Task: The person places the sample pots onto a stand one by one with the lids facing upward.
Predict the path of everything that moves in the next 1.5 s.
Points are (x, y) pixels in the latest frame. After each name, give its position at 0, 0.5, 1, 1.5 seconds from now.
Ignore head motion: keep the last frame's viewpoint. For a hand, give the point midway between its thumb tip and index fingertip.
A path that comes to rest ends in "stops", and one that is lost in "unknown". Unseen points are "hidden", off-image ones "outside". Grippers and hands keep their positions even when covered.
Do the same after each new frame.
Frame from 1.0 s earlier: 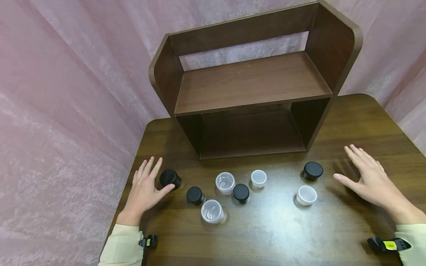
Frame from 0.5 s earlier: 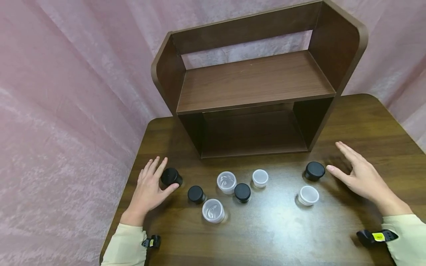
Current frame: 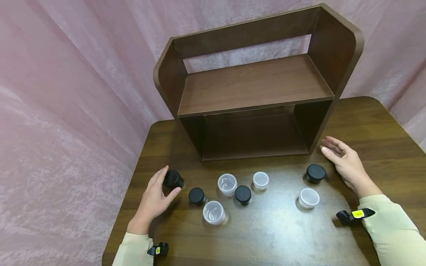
right hand: (320, 144) (310, 144) stops

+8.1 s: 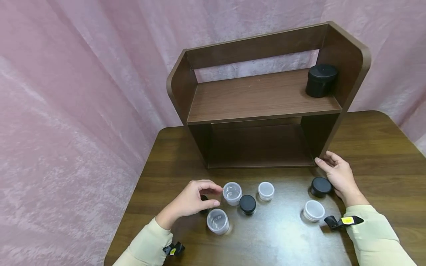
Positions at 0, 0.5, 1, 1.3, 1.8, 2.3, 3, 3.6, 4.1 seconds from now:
large clear plastic pot: (218, 222) (218, 222) (217, 221) (218, 221) (218, 218) (222, 210) (235, 197) (262, 167) (293, 127)
left hand: (219, 197) (219, 213) (220, 219) (219, 222) (220, 218) (224, 209) (235, 198) (262, 169) (293, 127)

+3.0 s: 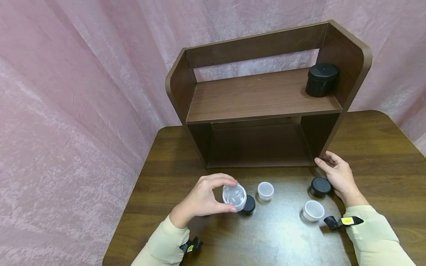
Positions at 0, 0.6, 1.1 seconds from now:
large clear plastic pot: (234, 197) (262, 167) (294, 127)
left hand: (235, 198) (262, 169) (293, 127)

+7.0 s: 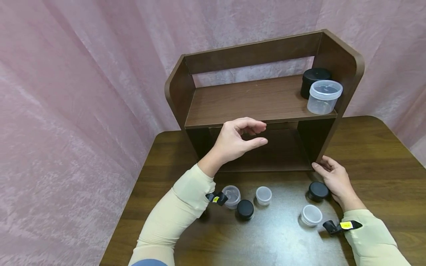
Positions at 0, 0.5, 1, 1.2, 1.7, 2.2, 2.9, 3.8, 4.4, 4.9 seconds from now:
small black pot: (203, 214) (203, 214) (203, 214) (203, 214) (203, 214) (199, 209) (199, 207) (205, 193) (216, 177) (231, 172)
left hand: (263, 135) (228, 159) (203, 180) (198, 190) (198, 204) (199, 207) (199, 206) (203, 190) (213, 175) (225, 173)

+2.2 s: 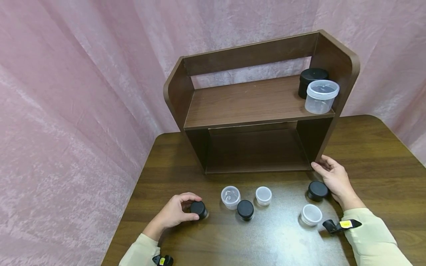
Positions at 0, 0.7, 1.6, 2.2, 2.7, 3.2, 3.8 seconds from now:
small black pot: (198, 209) (198, 207) (203, 193) (214, 177) (227, 171) (241, 160) (263, 130)
left hand: (199, 208) (199, 207) (202, 190) (212, 175) (224, 173) (235, 164) (256, 134)

